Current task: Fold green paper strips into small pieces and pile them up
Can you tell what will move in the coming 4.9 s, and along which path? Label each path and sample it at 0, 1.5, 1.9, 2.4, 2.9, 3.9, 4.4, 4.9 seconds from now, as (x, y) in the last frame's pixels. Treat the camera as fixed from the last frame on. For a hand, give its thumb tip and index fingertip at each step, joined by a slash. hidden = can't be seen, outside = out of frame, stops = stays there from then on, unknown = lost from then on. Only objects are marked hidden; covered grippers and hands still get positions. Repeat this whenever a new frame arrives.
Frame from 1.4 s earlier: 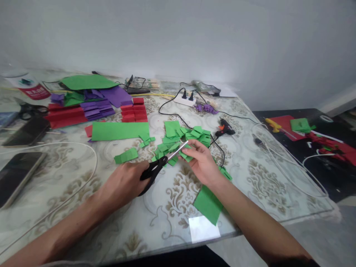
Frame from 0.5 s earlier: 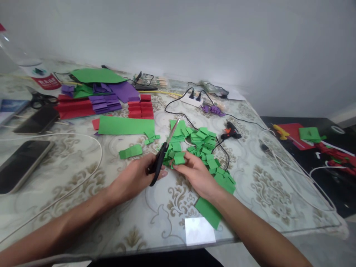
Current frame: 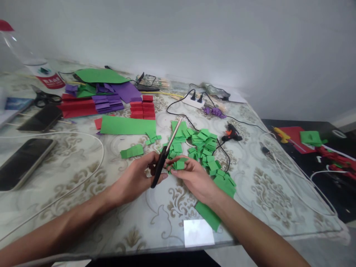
black-handled scissors: (164, 152) (167, 153) (161, 149) (163, 155) (164, 159) (166, 161) stops
small creased green paper strip: (179, 164) (188, 149) (190, 151) (197, 145) (193, 146) (188, 150) stops
left hand: (168, 173)/(166, 167) (168, 174)/(150, 173) (158, 163)/(148, 168) (162, 170)/(144, 171) (157, 171)/(144, 175) (156, 171)/(147, 174) stops
right hand: (170, 173)/(173, 161) (189, 147)/(192, 144) (190, 148)/(193, 146) (199, 141)/(203, 141) (195, 144)/(200, 141) (189, 150)/(191, 145) stops

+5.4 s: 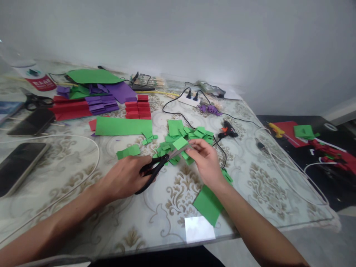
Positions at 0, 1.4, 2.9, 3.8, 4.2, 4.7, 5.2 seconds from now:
black-handled scissors: (163, 160) (163, 160) (162, 159) (148, 149) stops
small creased green paper strip: (184, 149) (184, 149) (185, 153) (176, 158) (169, 164) (161, 169) (164, 172)
left hand: (151, 171)/(145, 174) (150, 170)/(144, 174) (151, 167)/(142, 175) (140, 156)/(137, 156) (158, 169)/(166, 161) (159, 167)/(159, 168) (160, 169)/(161, 166)
right hand: (186, 148)/(188, 144) (185, 148)/(188, 144) (184, 147)/(188, 144) (169, 164)/(173, 153) (169, 161)/(167, 154) (164, 170)/(163, 163) (164, 169)/(168, 167)

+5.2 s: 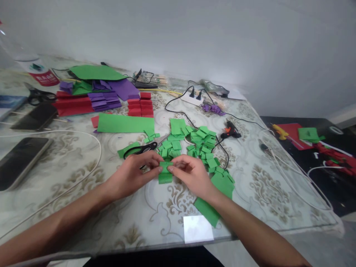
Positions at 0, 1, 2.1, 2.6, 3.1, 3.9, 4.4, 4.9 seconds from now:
left hand: (162, 168)/(162, 165) (157, 168)/(165, 172) (162, 166)/(163, 169) (161, 166)/(164, 168) (159, 163)/(161, 163) (161, 164)/(164, 165) (159, 161)/(161, 157) (159, 174)/(167, 164)
right hand: (166, 168)/(170, 166) (166, 170)/(168, 165) (163, 179)/(165, 169) (167, 171)/(167, 169) (171, 168)/(167, 167) (173, 168)/(166, 169) (166, 180)/(162, 169) (166, 176)/(168, 162)

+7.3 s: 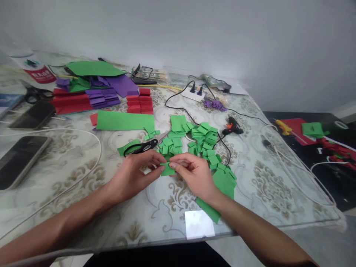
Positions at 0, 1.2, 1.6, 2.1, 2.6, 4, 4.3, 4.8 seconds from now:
left hand: (164, 166)/(165, 165) (164, 166)/(167, 163) (163, 166)/(170, 166) (163, 167)/(170, 166) (165, 165)/(166, 161) (167, 167)/(160, 179) (165, 168)/(157, 178) (169, 175)/(166, 181)
right hand: (168, 164)/(169, 161) (168, 169)/(169, 162) (168, 168)/(169, 163) (170, 166)/(170, 158) (166, 167)/(167, 160) (164, 172)/(167, 179) (164, 174)/(170, 182) (168, 174)/(172, 182)

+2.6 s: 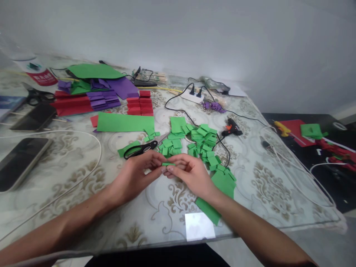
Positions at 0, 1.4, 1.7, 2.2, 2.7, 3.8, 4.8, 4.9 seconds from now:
small creased green paper strip: (167, 165) (169, 169) (168, 169) (165, 171) (168, 177) (168, 185) stops
left hand: (165, 166)/(166, 162) (167, 169)/(160, 180) (165, 169)/(157, 179) (169, 176)/(166, 183) (167, 172)/(158, 188) (165, 181)/(155, 194) (164, 189)/(156, 196) (163, 189)/(157, 196)
right hand: (166, 168)/(167, 161) (164, 174)/(167, 180) (164, 175)/(170, 184) (168, 176)/(172, 184) (167, 180)/(171, 189) (162, 183)/(170, 199) (164, 197)/(169, 200) (164, 196)/(170, 200)

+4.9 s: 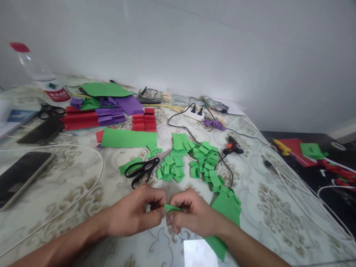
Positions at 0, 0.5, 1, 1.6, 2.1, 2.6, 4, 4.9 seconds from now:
small creased green paper strip: (171, 208) (166, 207) (168, 207) (171, 203) (170, 206) (170, 187) (171, 190) (171, 182)
left hand: (165, 213)/(158, 221) (165, 213)/(157, 221) (164, 214)/(156, 222) (162, 207)/(152, 214) (165, 208)/(154, 218) (164, 197)/(167, 185) (161, 182)/(163, 182) (163, 185)/(166, 183)
right hand: (165, 222)/(171, 227) (168, 218)/(169, 224) (169, 219)/(171, 224) (172, 215)/(178, 220) (169, 218)/(173, 224) (170, 186)/(169, 188) (173, 188)/(168, 181) (171, 186)/(169, 175)

